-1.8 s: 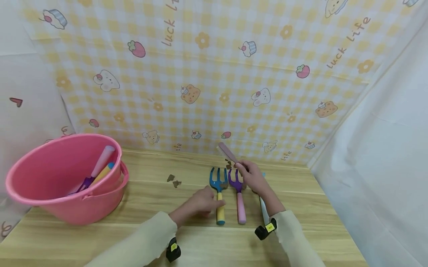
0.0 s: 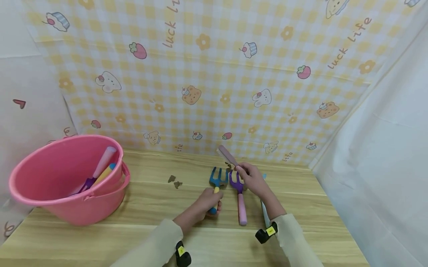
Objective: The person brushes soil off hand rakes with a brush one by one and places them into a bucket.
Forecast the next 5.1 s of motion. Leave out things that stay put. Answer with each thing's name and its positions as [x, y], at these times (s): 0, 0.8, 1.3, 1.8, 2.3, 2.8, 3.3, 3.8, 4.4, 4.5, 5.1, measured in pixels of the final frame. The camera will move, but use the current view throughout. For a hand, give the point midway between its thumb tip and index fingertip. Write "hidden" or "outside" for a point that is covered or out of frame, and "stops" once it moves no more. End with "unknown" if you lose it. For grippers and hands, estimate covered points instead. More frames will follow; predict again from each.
pink cleaning brush: [233, 162] [230, 164] [220, 170] [210, 172] [208, 169] [206, 171] [204, 169] [208, 164] [210, 159] [209, 159] [217, 159]
blue hand rake with yellow handle: [217, 191] [204, 183] [191, 183] [190, 184] [187, 184] [187, 182] [188, 183] [188, 183] [182, 184] [182, 184] [177, 181]
left hand: [219, 199] [206, 192] [194, 193] [192, 193] [190, 194] [190, 192] [190, 193] [191, 193] [185, 192] [185, 192] [180, 189]
right hand: [234, 170] [230, 170] [220, 171] [210, 172] [207, 171] [207, 173] [205, 172] [209, 168] [212, 167] [212, 167] [216, 164]

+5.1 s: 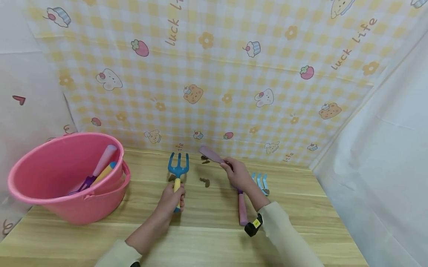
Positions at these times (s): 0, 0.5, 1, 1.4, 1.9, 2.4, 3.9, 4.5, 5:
pink cleaning brush: [219, 159] [220, 163] [221, 167] stops
blue hand rake with yellow handle: [178, 181] [177, 176] [175, 170] [174, 167] [168, 164] [157, 158] [82, 152] [82, 163] hidden
left hand: [181, 189] [180, 184] [178, 177] [178, 174] [173, 169] [163, 161] [93, 143] [87, 145] [91, 144]
right hand: [217, 164] [220, 168] [221, 173] stops

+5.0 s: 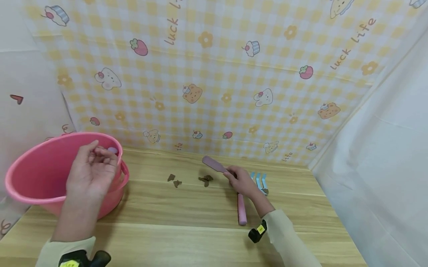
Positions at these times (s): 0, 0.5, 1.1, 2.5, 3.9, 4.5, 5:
pink cleaning brush: [221, 168] [224, 167] [234, 165] [254, 164] stops
purple hand rake with pink handle: [241, 197] [241, 197] [241, 197] [241, 196] [239, 193] [235, 192] [232, 186]
left hand: [89, 144] [103, 146] [175, 168] [242, 202] [239, 202] [240, 198] [237, 191]
right hand: [222, 175] [225, 173] [235, 172] [254, 171] [259, 172] stops

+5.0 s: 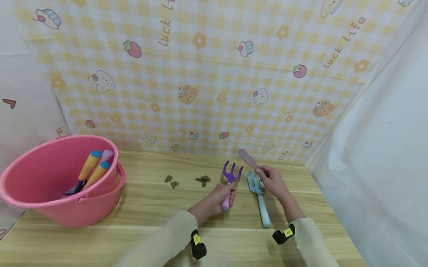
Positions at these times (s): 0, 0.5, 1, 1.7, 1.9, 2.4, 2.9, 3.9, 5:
pink cleaning brush: [253, 164] [246, 163] [227, 163] [209, 169] [208, 169] [204, 169] [204, 166] [203, 159] [202, 158]
purple hand rake with pink handle: [229, 185] [212, 180] [193, 183] [189, 183] [190, 184] [190, 183] stops
left hand: [234, 190] [216, 184] [196, 186] [192, 188] stops
right hand: [254, 171] [246, 170] [228, 168] [214, 170] [213, 170] [210, 171] [210, 170] [209, 166] [206, 164]

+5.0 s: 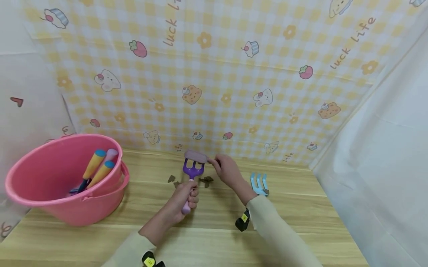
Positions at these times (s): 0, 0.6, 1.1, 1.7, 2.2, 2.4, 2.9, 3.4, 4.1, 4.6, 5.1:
pink cleaning brush: [205, 159] [216, 155] [223, 156] [229, 144] [223, 151] [221, 154] [213, 162] [213, 160] [213, 150] [222, 145] [233, 148]
purple hand rake with pink handle: [191, 182] [189, 181] [193, 178] [202, 161] [209, 168] [206, 170] [207, 173] [209, 174] [208, 174] [207, 174] [204, 172]
left hand: [194, 186] [193, 185] [194, 180] [199, 165] [202, 172] [200, 175] [201, 179] [204, 179] [202, 181] [201, 181] [198, 179]
right hand: [209, 165] [218, 163] [226, 165] [230, 155] [226, 158] [225, 162] [218, 168] [218, 165] [218, 157] [225, 153] [235, 156]

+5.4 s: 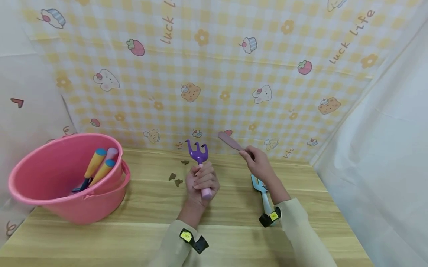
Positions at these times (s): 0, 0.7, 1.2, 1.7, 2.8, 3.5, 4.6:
pink cleaning brush: [237, 146] [241, 146] [242, 147] [242, 147] [248, 152] [249, 155] [250, 158]
purple hand rake with pink handle: [201, 167] [174, 152] [149, 146] [119, 145] [70, 158] [69, 161] [70, 169]
left hand: [195, 172] [167, 157] [142, 152] [110, 152] [63, 155] [65, 152] [60, 154]
right hand: [239, 155] [244, 156] [245, 157] [245, 158] [250, 161] [251, 165] [251, 167]

